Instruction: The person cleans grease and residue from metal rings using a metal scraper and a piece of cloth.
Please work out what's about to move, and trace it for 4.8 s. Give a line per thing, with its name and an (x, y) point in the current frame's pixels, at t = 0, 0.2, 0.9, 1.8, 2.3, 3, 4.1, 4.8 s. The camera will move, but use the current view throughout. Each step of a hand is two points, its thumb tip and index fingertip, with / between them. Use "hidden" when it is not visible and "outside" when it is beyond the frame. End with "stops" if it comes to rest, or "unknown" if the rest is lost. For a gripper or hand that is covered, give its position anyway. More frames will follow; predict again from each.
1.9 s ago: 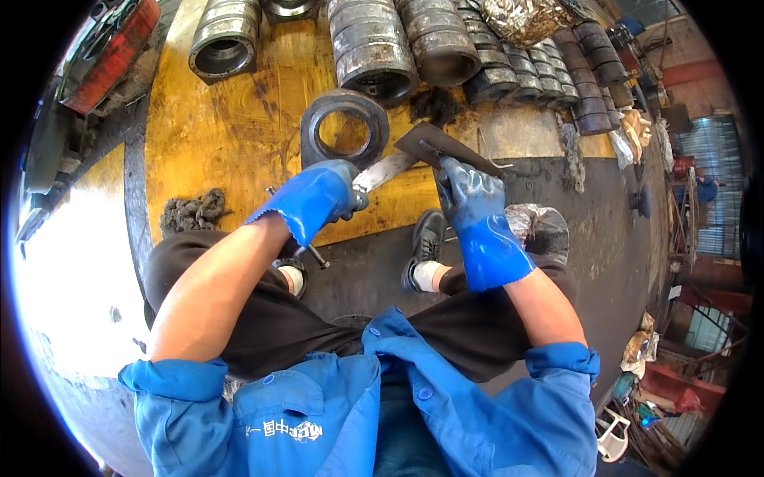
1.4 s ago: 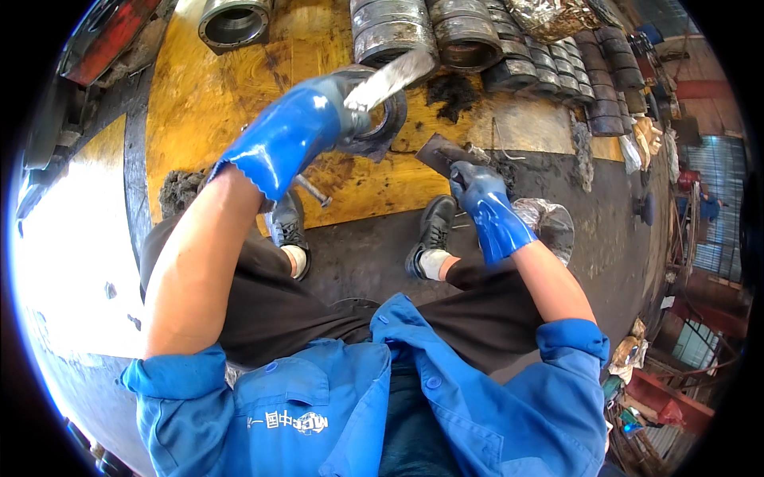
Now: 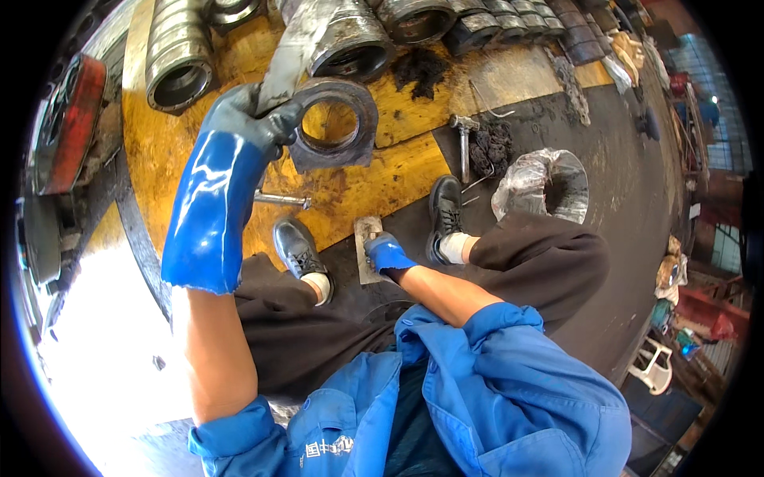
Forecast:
long metal scraper with T-handle: (282, 79) (287, 73) (292, 69) (293, 69) (296, 44) (278, 46) (289, 57) (314, 89)
flat rectangular trowel: (371, 249) (377, 234) (401, 186) (395, 174) (427, 152) (612, 161) (507, 256) hidden
left hand: (302, 106)/(289, 107) (302, 106)/(290, 111) (301, 110)/(291, 112) (303, 109)/(292, 108) (308, 85)/(297, 87) (293, 80)/(284, 88) (278, 85)/(280, 86) (321, 88)/(334, 91)
right hand: (369, 239)/(370, 245) (375, 234)/(377, 236) (401, 183)/(401, 182) (391, 184)/(391, 173) (423, 155)/(416, 136) (605, 160)/(605, 162) (516, 235)/(515, 227) (434, 134)/(451, 91)

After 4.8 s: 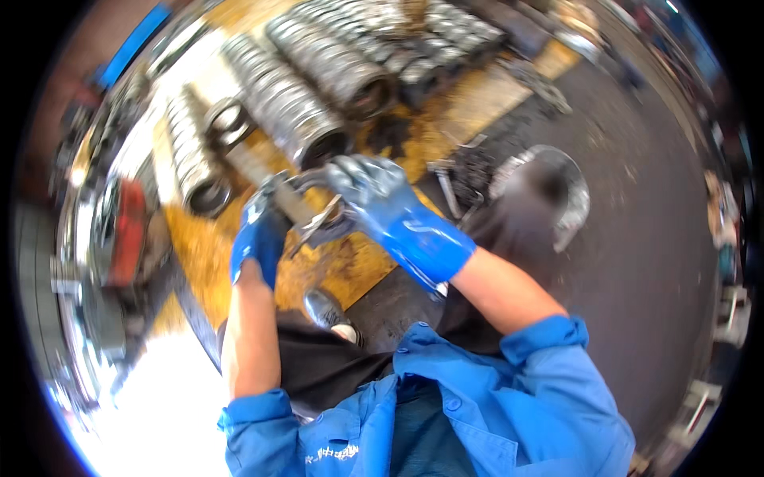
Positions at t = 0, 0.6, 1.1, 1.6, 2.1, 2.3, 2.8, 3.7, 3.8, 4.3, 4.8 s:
long metal scraper with T-handle: (277, 191) (362, 187) (373, 207) (368, 226) (327, 244) (317, 233) (316, 246) (298, 198) (316, 186) (339, 205) (326, 209)
left hand: (279, 190)/(292, 187) (270, 191)/(281, 182) (224, 214)/(226, 209) (222, 218)/(224, 213) (221, 219)/(223, 214) (220, 216)/(222, 211) (221, 218)/(222, 213) (220, 218)/(222, 213) (222, 215)/(224, 210) (223, 212)/(225, 206) (227, 204)/(229, 200)
right hand: (347, 194)/(336, 164) (381, 193)/(380, 189) (385, 201)/(390, 203) (382, 222)/(384, 222) (336, 241)/(342, 242) (325, 230)/(332, 232) (313, 241)/(323, 243) (304, 188)/(317, 189) (319, 177)/(332, 178) (350, 193)/(349, 190) (326, 191)/(332, 190)

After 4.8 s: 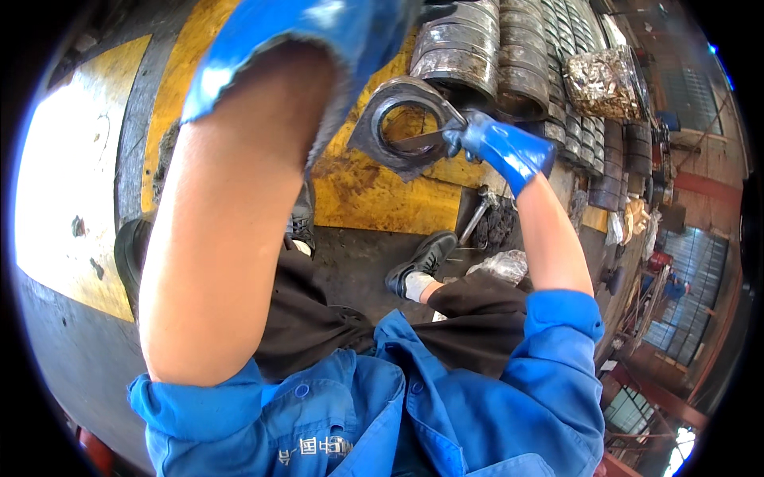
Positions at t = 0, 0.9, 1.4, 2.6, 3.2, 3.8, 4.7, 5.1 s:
long metal scraper with T-handle: (423, 141) (430, 132) (435, 126) (431, 148) (444, 150) (446, 146) (437, 139) (442, 138)
metal hammer: (479, 212) (479, 212) hidden (484, 211) (480, 211) (500, 196) (561, 148) (536, 178)
left hand: (429, 45)/(419, 36) (421, 116)/(423, 92) (415, 126)/(422, 105) (416, 141)/(416, 134) (429, 140)/(426, 130) stops
right hand: (447, 133)/(447, 135) (429, 113)/(423, 105) (444, 147)/(448, 128) (464, 230)/(468, 232) (466, 204)/(472, 203) (472, 176)/(478, 172) (553, 190)/(554, 167) (501, 217)/(497, 190)

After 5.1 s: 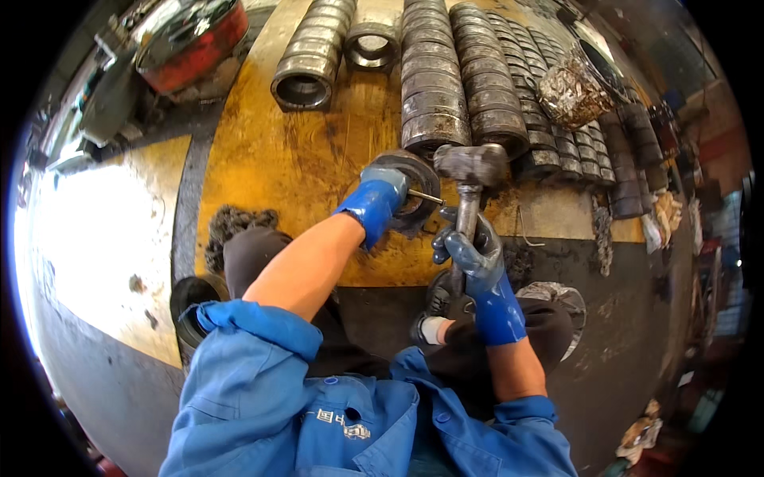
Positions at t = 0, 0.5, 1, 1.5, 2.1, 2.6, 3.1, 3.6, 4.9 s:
long metal scraper with T-handle: (418, 194) (423, 197) (409, 196) (411, 193) (412, 197) (409, 198) (410, 209) (411, 218) (436, 212)
metal hammer: (469, 197) (465, 209) (430, 207) (435, 195) (437, 202) (433, 202) (430, 206) (489, 223) (499, 238)
left hand: (405, 198)/(403, 191) (400, 197)/(400, 193) (407, 193)/(409, 187) (401, 192)/(402, 185) (399, 196)/(404, 187) (402, 197)/(407, 188) (395, 199)/(397, 192) (388, 212)/(390, 212) (395, 179)/(395, 177)
right hand: (446, 236)/(444, 218) (440, 231)/(444, 230) (418, 236)/(422, 240) (421, 226)/(427, 232) (417, 228)/(422, 234) (416, 231)/(420, 238) (415, 234)/(419, 238) (475, 225)/(474, 231) (462, 220)/(458, 216)

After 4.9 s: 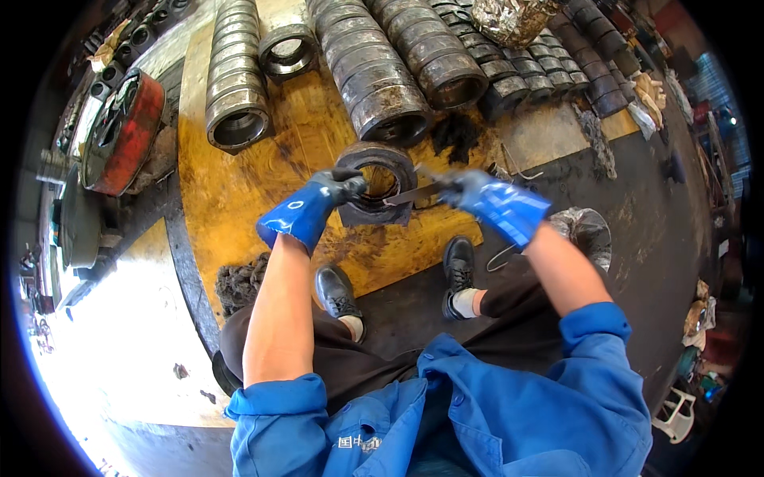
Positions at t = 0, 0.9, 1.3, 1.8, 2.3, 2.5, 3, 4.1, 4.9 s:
long metal scraper with T-handle: (415, 193) (421, 183) (397, 177) (421, 159) (486, 108) (484, 106) (462, 91) (426, 93) (395, 112)
heavy steel bearing housing: (375, 182) (374, 180) (368, 201) (373, 219) (373, 250) (377, 259) (362, 218) stops
thin greasy reddish ring: hidden hidden (363, 168) (399, 158) (454, 108) (461, 114) (435, 101) (397, 101) (359, 116)
left hand: (359, 181)/(359, 177) (365, 172)/(375, 174) (345, 211)/(362, 209) (344, 228)/(368, 214) (390, 281)/(384, 273) (389, 291)/(381, 280) (320, 250)/(329, 241) (402, 252)/(409, 252) (356, 124)/(326, 130)
right hand: (444, 191)/(439, 188) (433, 189)/(427, 191) (417, 187)/(411, 191) (450, 172)/(440, 175) (524, 133)/(511, 133) (533, 139)/(519, 137) (516, 124)/(500, 123) (480, 116)/(463, 118) (426, 130)/(410, 135)

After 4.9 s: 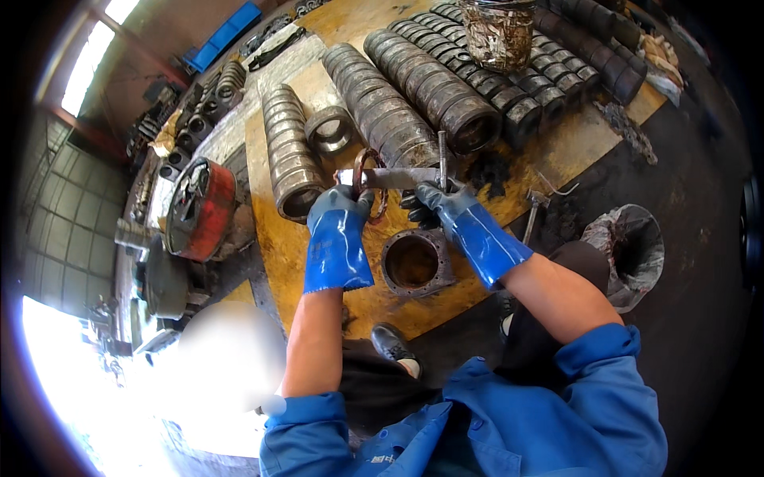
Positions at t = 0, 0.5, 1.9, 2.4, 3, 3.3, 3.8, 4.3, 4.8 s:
long metal scraper with T-handle: (394, 178) (405, 132) (364, 175) (374, 164) (393, 164) (393, 165) (369, 192) (396, 169) (392, 169)
thin greasy reddish ring: (370, 186) (301, 171) (270, 164) (288, 166) (319, 177) (328, 179) (329, 192) (314, 177) (325, 185)
left hand: (370, 193)/(353, 200) (289, 202)/(295, 196) (281, 208)/(286, 194) (288, 211)/(290, 199) (298, 216)/(307, 205) (305, 211)/(315, 205) (316, 222)/(322, 215) (308, 210)/(309, 204) (308, 220)/(312, 211)
right hand: (418, 185)/(411, 191) (452, 163)/(444, 153) (414, 190)/(395, 197) (429, 181)/(403, 188) (439, 166)/(423, 180) (434, 174)/(424, 183) (426, 198)/(439, 182) (441, 176)/(428, 184) (440, 172)/(424, 186)

